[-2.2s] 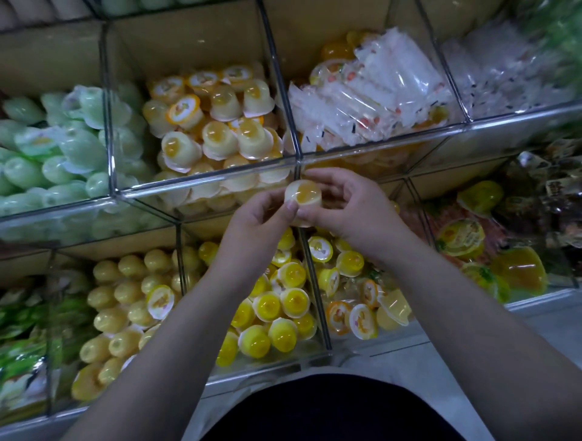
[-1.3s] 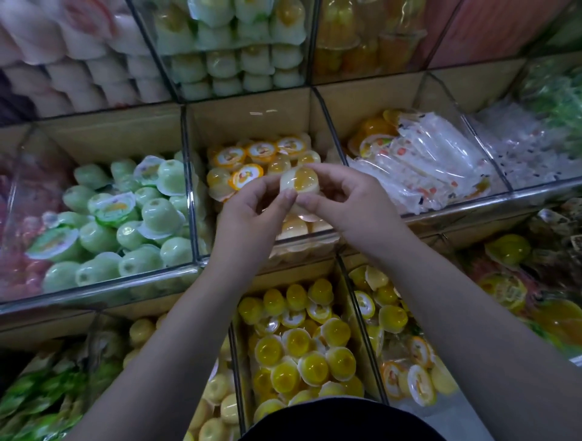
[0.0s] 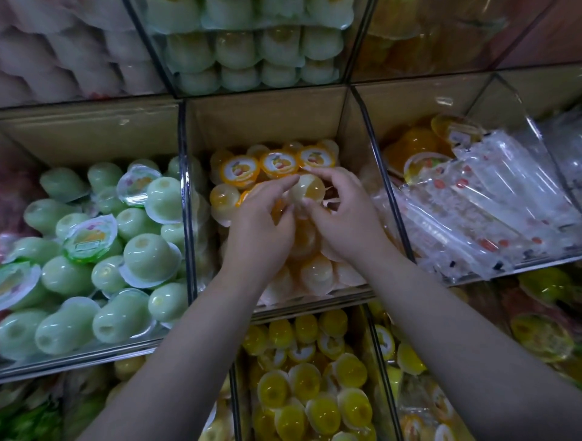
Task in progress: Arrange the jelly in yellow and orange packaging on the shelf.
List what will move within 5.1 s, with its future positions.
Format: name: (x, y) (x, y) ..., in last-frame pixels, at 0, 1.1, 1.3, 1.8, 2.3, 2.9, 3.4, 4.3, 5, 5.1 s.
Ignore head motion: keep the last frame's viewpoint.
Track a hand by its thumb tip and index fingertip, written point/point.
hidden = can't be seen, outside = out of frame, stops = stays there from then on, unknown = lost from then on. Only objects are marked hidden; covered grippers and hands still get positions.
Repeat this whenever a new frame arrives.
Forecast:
jelly cup with orange-rimmed lid: (307, 190) (323, 214) (321, 205) (313, 208) (321, 198) (316, 200) (334, 205) (324, 202) stops
left hand: (289, 201)/(297, 171) (322, 268)/(331, 199) (303, 261)/(334, 194) (302, 223)/(282, 172) (305, 208)/(281, 163) (307, 225)/(283, 165) (307, 241)/(293, 164) (310, 240)/(307, 211) (308, 213)/(307, 206) (314, 208)/(319, 188)
right hand: (302, 195)/(308, 165) (332, 187)/(325, 184) (337, 182)/(331, 180) (298, 223)/(318, 173) (314, 207)/(326, 181) (304, 222)/(317, 185) (346, 244)/(348, 211) (345, 219)/(338, 194) (341, 203)/(338, 179) (353, 200)/(341, 180)

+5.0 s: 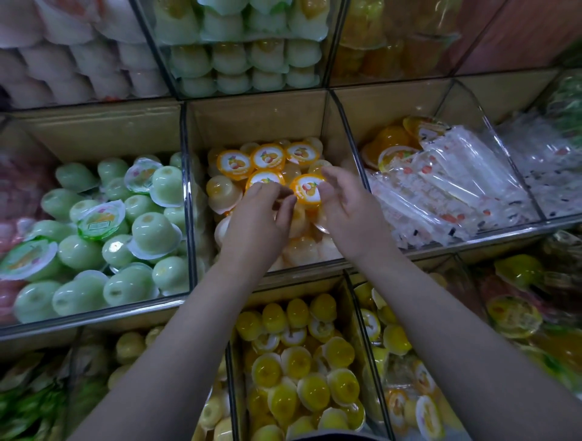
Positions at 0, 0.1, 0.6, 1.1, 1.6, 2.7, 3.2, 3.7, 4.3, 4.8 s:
jelly cup with orange-rimmed lid: (423, 376) (423, 376) (423, 376) (423, 376) (423, 376) hidden (421, 373) (414, 350) (386, 332) (355, 297)
left hand: (292, 193)/(292, 189) (296, 185)/(301, 170) (340, 202)/(340, 173) (435, 246)/(434, 215) (483, 281)/(475, 260) (429, 347)/(440, 343) (433, 368)/(429, 348) (411, 350)/(413, 324) (383, 343)/(387, 312) (347, 316)/(360, 276)
right hand: (319, 181)/(318, 165) (327, 177)/(320, 164) (415, 200)/(375, 187) (516, 243)/(462, 223) (540, 269)/(490, 267) (411, 330)/(410, 335) (435, 372)/(417, 356) (417, 360)/(407, 332) (394, 350)/(391, 316) (358, 320)/(357, 280)

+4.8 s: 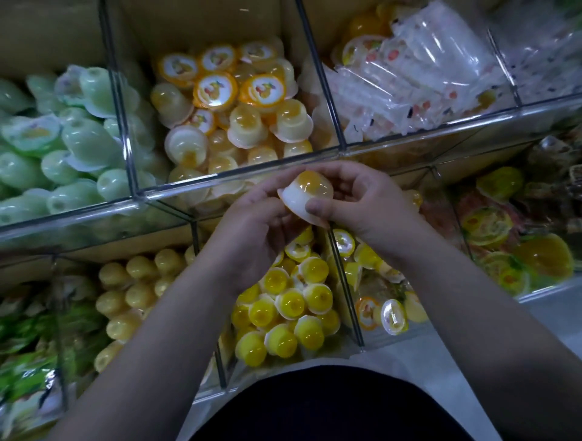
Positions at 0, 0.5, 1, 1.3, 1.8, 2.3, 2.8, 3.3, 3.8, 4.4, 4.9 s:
jelly cup with orange-rimmed lid: (306, 195) (245, 142) (200, 96) (201, 104) (206, 115) (210, 122) (213, 121) (201, 123) (199, 119) (194, 110) (197, 108)
left hand: (296, 212)/(311, 174) (254, 150)/(254, 126) (207, 97)/(203, 98) (206, 116)/(195, 99) (202, 131)/(200, 125) (195, 139)/(201, 113) (197, 119)/(198, 84) (186, 123)/(189, 85) (195, 136)/(214, 114) (196, 133)/(215, 110) (197, 131)/(217, 122)
right hand: (302, 210)/(304, 173) (252, 123)/(257, 114) (214, 88)/(218, 90) (211, 103)/(221, 86) (212, 110)/(224, 91) (207, 125)/(210, 108) (211, 132)/(205, 112) (213, 129)/(205, 126) (213, 91)/(222, 84) (206, 69)/(209, 71) (209, 65)/(216, 67)

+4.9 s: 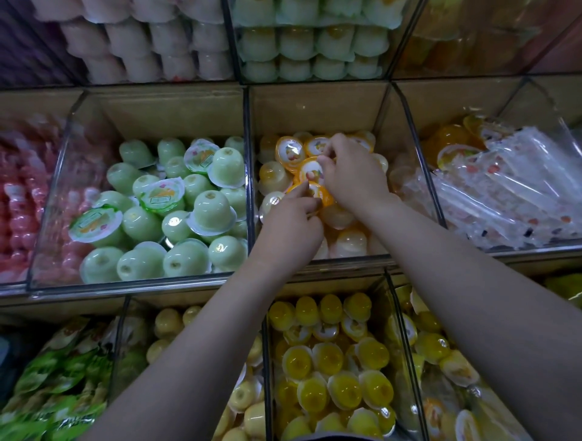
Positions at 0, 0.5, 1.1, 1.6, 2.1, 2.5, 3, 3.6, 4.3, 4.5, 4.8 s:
jelly cup with yellow and white lid: (467, 426) (467, 426) (467, 426) (467, 426) (467, 426) (467, 426) (467, 426) (467, 426) (471, 429) (469, 413) (473, 397)
left hand: (308, 213)/(322, 205) (311, 215)/(322, 196) (313, 188)/(318, 166) (317, 173)/(325, 151) (411, 222)/(417, 192) (483, 295)/(487, 262) (475, 349)/(467, 320) (454, 380)/(450, 365) (465, 426)/(466, 401) (470, 424)/(464, 397) (455, 407)/(475, 382)
right hand: (321, 155)/(325, 156) (342, 151)/(335, 147) (325, 134)/(315, 144) (400, 164)/(354, 163) (535, 240)/(451, 213) outside/(538, 277) (573, 348)/(520, 340) (492, 373)/(458, 376) (469, 422)/(462, 401) (468, 404)/(467, 396) (473, 378)/(475, 382)

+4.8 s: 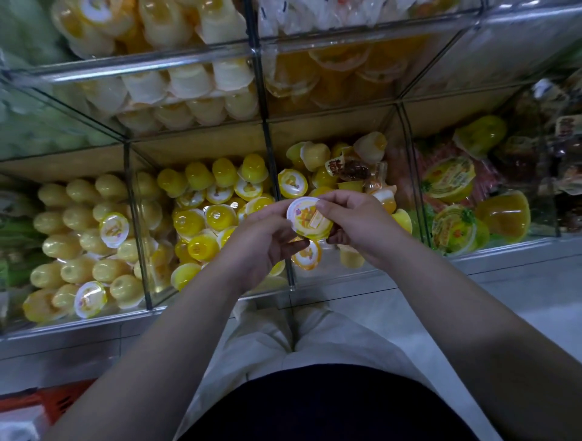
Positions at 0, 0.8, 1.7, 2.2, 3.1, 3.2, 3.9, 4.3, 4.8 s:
jelly cup with yellow and white lid: (309, 218) (190, 109) outside (146, 30) (138, 48) stops
left hand: (291, 228)/(312, 205) (186, 155)/(178, 75) outside (116, 10)/outside outside outside outside (182, 28)/(245, 18) (291, 100)/(315, 92)
right hand: (314, 202)/(311, 204) (213, 104)/(190, 88) outside (158, 26)/(162, 10) outside outside outside (323, 35)/(277, 41) (372, 105)/(339, 111)

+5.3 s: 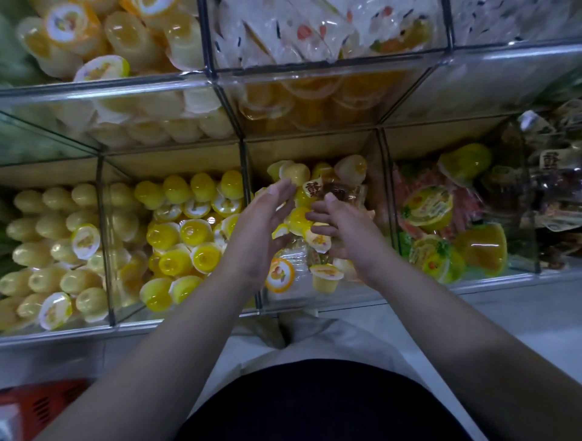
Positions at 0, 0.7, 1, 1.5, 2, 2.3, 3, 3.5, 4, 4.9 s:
pale yellow jelly cup with yellow lid: (326, 277) (326, 277) (315, 268) (305, 265) (279, 215) (237, 187) (124, 80) (114, 25) (121, 28) (127, 21)
left hand: (275, 185)/(294, 176) (305, 231)/(317, 233) (304, 236)/(315, 238) (295, 237)/(303, 238) (264, 219)/(269, 200) (226, 193)/(222, 159) (110, 83)/(87, 47) (91, 28)/outside (95, 17)/outside (78, 19)/outside
right hand: (326, 192)/(309, 201) (325, 231)/(313, 243) (315, 263)/(307, 254) (299, 280)/(302, 260) (271, 228)/(277, 201) (233, 206)/(242, 166) (121, 82)/(119, 49) (110, 36)/outside (119, 22)/outside (87, 35)/outside

